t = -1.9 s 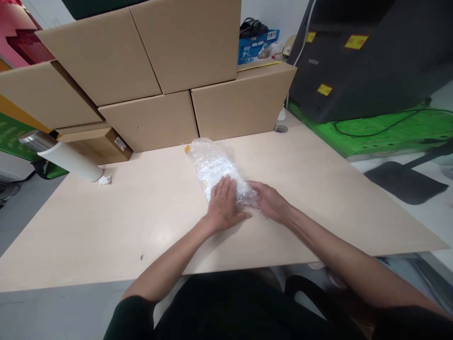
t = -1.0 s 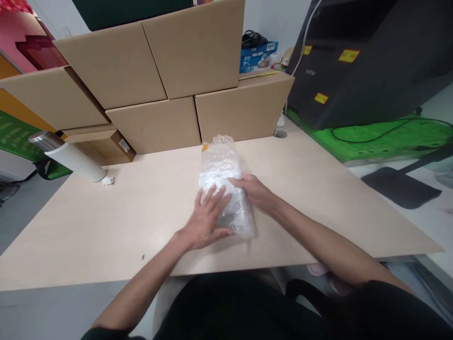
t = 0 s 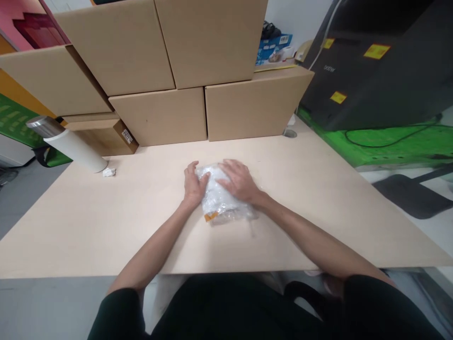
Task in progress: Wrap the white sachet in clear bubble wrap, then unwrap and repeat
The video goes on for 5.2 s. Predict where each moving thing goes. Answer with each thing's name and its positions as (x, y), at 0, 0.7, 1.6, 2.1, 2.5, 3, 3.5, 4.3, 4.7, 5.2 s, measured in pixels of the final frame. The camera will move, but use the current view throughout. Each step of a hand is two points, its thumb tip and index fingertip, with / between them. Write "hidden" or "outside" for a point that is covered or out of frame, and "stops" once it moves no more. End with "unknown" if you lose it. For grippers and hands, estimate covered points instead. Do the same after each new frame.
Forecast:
clear bubble wrap sheet: (224, 195) (225, 196) (229, 188) (228, 188) (222, 178) (229, 178) (214, 179) (213, 183) (210, 184) (199, 188)
white sachet with yellow dots: (218, 190) (221, 185) (224, 178) (222, 177) (201, 180) (199, 179) (198, 187) (178, 190) (162, 193) (159, 195)
left hand: (208, 173)/(199, 165) (218, 210)/(208, 170) (210, 188)/(214, 175) (205, 187)/(209, 171) (184, 174)/(190, 167) (181, 195)/(177, 182) (140, 219)/(121, 210) (160, 197)/(157, 205) (143, 202)/(141, 207) (143, 204)/(135, 198)
right hand: (219, 178)/(220, 165) (225, 205)/(221, 172) (245, 170)/(248, 163) (241, 183)/(241, 178) (239, 182)/(240, 179) (247, 176)/(254, 182) (251, 178)/(258, 180) (250, 182)/(257, 184) (248, 182)/(256, 185) (196, 189)/(194, 184)

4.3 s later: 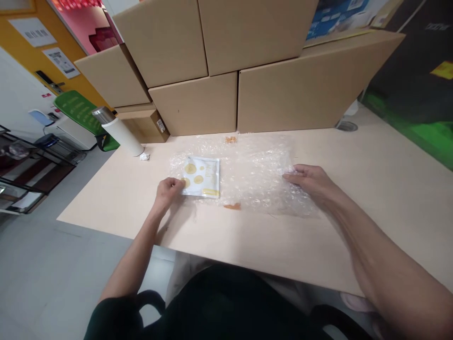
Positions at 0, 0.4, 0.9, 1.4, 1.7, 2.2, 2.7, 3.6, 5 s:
clear bubble wrap sheet: (237, 174) (234, 175) (221, 175) (225, 172) (233, 164) (238, 168) (252, 162) (257, 152) (246, 177)
white sachet with yellow dots: (201, 177) (186, 178) (183, 180) (181, 175) (211, 172) (212, 178) (244, 176) (256, 163) (244, 171)
left hand: (184, 181)/(181, 188) (169, 184)/(167, 189) (169, 186)/(163, 180) (171, 169)/(175, 174) (213, 171)/(219, 177) (207, 178)/(196, 166) (238, 163)/(241, 154) (276, 183)/(278, 172) (235, 163)/(219, 143)
right hand: (281, 177)/(290, 180) (278, 177)/(288, 181) (218, 176)/(217, 171) (188, 170)/(184, 180) (217, 164)/(214, 173) (213, 172)/(217, 184) (243, 157)/(234, 163) (257, 150)/(273, 150) (256, 151)/(256, 144)

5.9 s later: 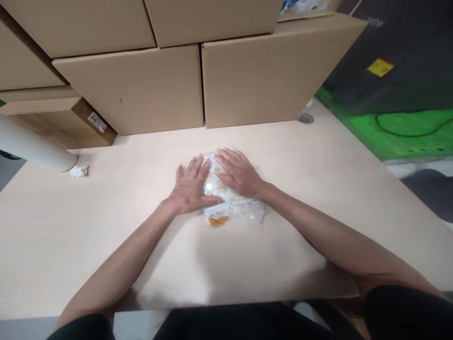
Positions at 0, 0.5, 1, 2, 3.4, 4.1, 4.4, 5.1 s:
clear bubble wrap sheet: (226, 194) (226, 184) (213, 189) (236, 195) (231, 179) (218, 184) (224, 187) (227, 186)
white sachet with yellow dots: (220, 179) (221, 176) (213, 182) (216, 198) (202, 182) (211, 194) stops
left hand: (221, 201)/(212, 162) (214, 188)/(195, 154) (193, 172)/(180, 161) unknown
right hand: (218, 176)/(212, 159) (238, 156)/(242, 141) (238, 172)/(241, 169) (259, 196)/(244, 168) (262, 160)/(273, 145) (267, 162)/(275, 150) stops

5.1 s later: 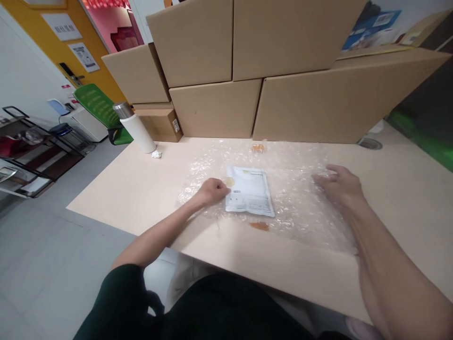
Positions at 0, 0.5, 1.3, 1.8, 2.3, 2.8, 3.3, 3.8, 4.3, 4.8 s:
clear bubble wrap sheet: (263, 191) (258, 189) (257, 187) (270, 183) (271, 186) (287, 182) (294, 179) (293, 203) (268, 196) (258, 191)
white sachet with yellow dots: (248, 191) (206, 184) (203, 179) (245, 179) (242, 185) (275, 194) (291, 182) (290, 205) (265, 188) (255, 183)
left hand: (228, 190)/(222, 195) (192, 185)/(185, 187) (190, 172)/(189, 181) (252, 192)/(256, 186) (241, 188)/(236, 174) (276, 176)/(275, 173) (312, 210)/(317, 198) (297, 188)/(299, 168) (256, 176)/(248, 161) (250, 181)/(246, 161)
right hand: (312, 176)/(324, 167) (313, 171)/(322, 161) (201, 194)/(201, 188) (258, 185)/(247, 193) (253, 184)/(251, 197) (283, 182)/(268, 187) (337, 185)/(328, 184) (309, 181)/(307, 180) (283, 164)/(286, 172) (261, 187)/(265, 165)

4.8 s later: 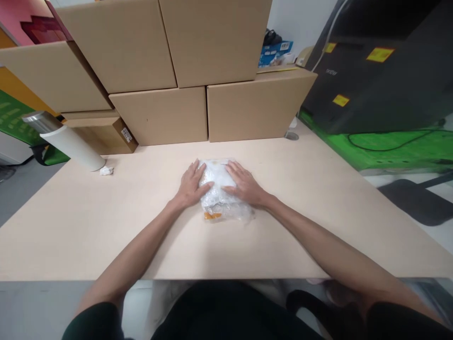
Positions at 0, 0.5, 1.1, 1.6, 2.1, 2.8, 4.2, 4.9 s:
clear bubble wrap sheet: (222, 192) (222, 193) (222, 189) (221, 187) (213, 175) (212, 164) (218, 175) (217, 177)
white sachet with yellow dots: (218, 184) (219, 185) (218, 183) (217, 183) (206, 175) (193, 165) (215, 178) (174, 182)
left hand: (212, 184)/(206, 166) (211, 208)/(207, 169) (213, 203)/(206, 168) (226, 218)/(218, 181) unknown
right hand: (222, 188)/(223, 167) (228, 207)/(224, 169) (227, 198)/(232, 165) (232, 173)/(232, 166) (234, 171)/(228, 166) (243, 171)/(249, 156) (252, 178)/(244, 173) (247, 175)/(239, 170)

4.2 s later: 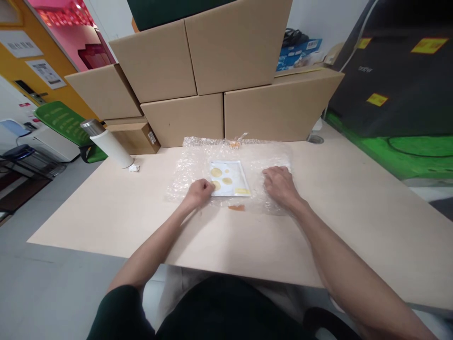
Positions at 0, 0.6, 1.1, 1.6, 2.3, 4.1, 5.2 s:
clear bubble wrap sheet: (232, 176) (231, 177) (232, 176) (237, 170) (241, 170) (242, 189) (241, 193)
white sachet with yellow dots: (229, 178) (190, 180) (185, 181) (218, 177) (221, 177) (239, 183) (238, 186)
left hand: (212, 185)/(208, 191) (171, 187)/(170, 191) unknown
right hand: (268, 180)/(259, 175) (262, 177)/(253, 172) (185, 187)/(188, 192) (226, 184)/(223, 184) (225, 164)/(221, 175) (245, 165)/(246, 156) unknown

